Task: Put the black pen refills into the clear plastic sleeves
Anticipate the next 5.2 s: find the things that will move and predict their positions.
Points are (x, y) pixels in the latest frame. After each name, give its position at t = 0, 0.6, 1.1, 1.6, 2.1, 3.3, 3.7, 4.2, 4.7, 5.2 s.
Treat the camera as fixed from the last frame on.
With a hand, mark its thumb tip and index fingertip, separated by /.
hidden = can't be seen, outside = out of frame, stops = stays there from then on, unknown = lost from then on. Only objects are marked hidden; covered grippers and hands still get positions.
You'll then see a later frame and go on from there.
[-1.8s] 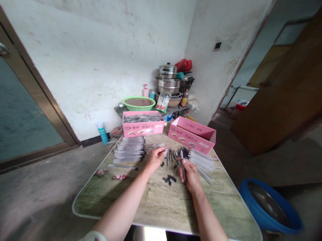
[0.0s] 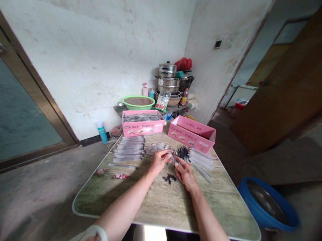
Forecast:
clear plastic pen sleeve: (174, 160) (119, 140) (127, 139) hidden hidden hidden hidden hidden hidden hidden
clear plastic pen sleeve: (203, 174) (203, 174) (202, 172) (197, 173) (192, 174) (186, 166) (194, 162) (199, 162) (181, 161) (189, 157)
black pen refill: (167, 160) (167, 160) (167, 160) (167, 160) (167, 160) hidden (180, 157) (178, 163) (178, 162) hidden
left hand: (173, 154)/(173, 152) (120, 141)/(119, 138) (129, 140)/(127, 135) (146, 144)/(149, 140) (162, 156)/(165, 155) unknown
right hand: (176, 163)/(172, 157) (183, 160)/(182, 154) (209, 162)/(206, 161) (196, 169)/(198, 170) (195, 161)/(194, 164) (191, 158)/(190, 160) (199, 160)/(200, 161) (205, 162)/(207, 163) (191, 160)/(192, 162) (194, 161)/(196, 161)

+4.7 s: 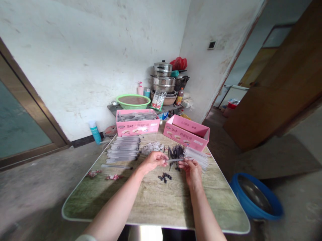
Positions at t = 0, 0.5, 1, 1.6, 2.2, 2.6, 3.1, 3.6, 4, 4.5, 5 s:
clear plastic pen sleeve: (176, 160) (184, 155) (183, 155) (173, 159) stops
small clear pen tip: hidden (158, 150) (159, 161) (162, 157) (162, 157) hidden hidden hidden hidden hidden hidden
left hand: (168, 162)/(167, 161) (158, 154)/(159, 153) (157, 165)/(159, 164) (164, 158)/(162, 156) (164, 160)/(162, 157) (163, 159)/(162, 157) (164, 158)/(161, 156) (161, 151)/(161, 154) (164, 156)/(161, 156) stops
right hand: (185, 158)/(187, 160) (189, 160)/(190, 159) (188, 160)/(189, 159) (180, 162)/(182, 161) (180, 162)/(181, 162) (179, 162)/(180, 162) (179, 161)/(179, 162) (180, 159)/(180, 167) stops

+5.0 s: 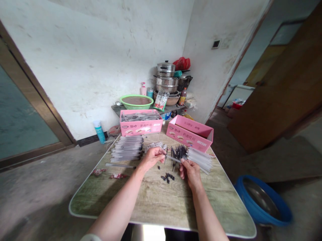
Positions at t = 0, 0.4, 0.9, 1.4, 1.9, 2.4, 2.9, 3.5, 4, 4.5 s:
clear plastic pen sleeve: (174, 159) (174, 159) (173, 159) (155, 146) (117, 139) hidden hidden hidden hidden hidden
clear plastic pen sleeve: hidden hidden hidden hidden hidden (201, 166) (197, 166) (191, 165) (186, 166) (195, 160)
black pen refill: (167, 155) (167, 155) (167, 155) (167, 155) (167, 155) (167, 155) (167, 155) (167, 155) (166, 151) (178, 156)
left hand: (167, 156)/(165, 155) (167, 156)/(165, 155) (167, 156)/(165, 154) (151, 143)/(151, 143) (116, 142)/(116, 140) (120, 141)/(120, 137) (145, 143)/(148, 140) (165, 162)/(164, 164) (165, 157)/(164, 156) (168, 163)/(168, 162)
right hand: (183, 159)/(182, 167) (183, 159)/(183, 167) (182, 159)/(182, 167) (185, 158)/(182, 159) (187, 158)/(184, 158) (199, 165)/(199, 165) (196, 167)/(196, 167) (193, 159)/(192, 163) (188, 159)/(188, 164) (197, 159)/(199, 161)

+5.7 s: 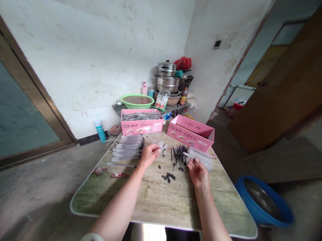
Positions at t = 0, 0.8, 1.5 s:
clear plastic pen sleeve: (191, 156) (183, 159) (180, 159)
small clear pen tip: (159, 147) (167, 154) (169, 157)
left hand: (163, 152)/(162, 151) (168, 156)/(168, 155) (171, 158)/(169, 157)
right hand: (194, 159)/(195, 159) (189, 160)/(190, 160) (185, 161)/(186, 160)

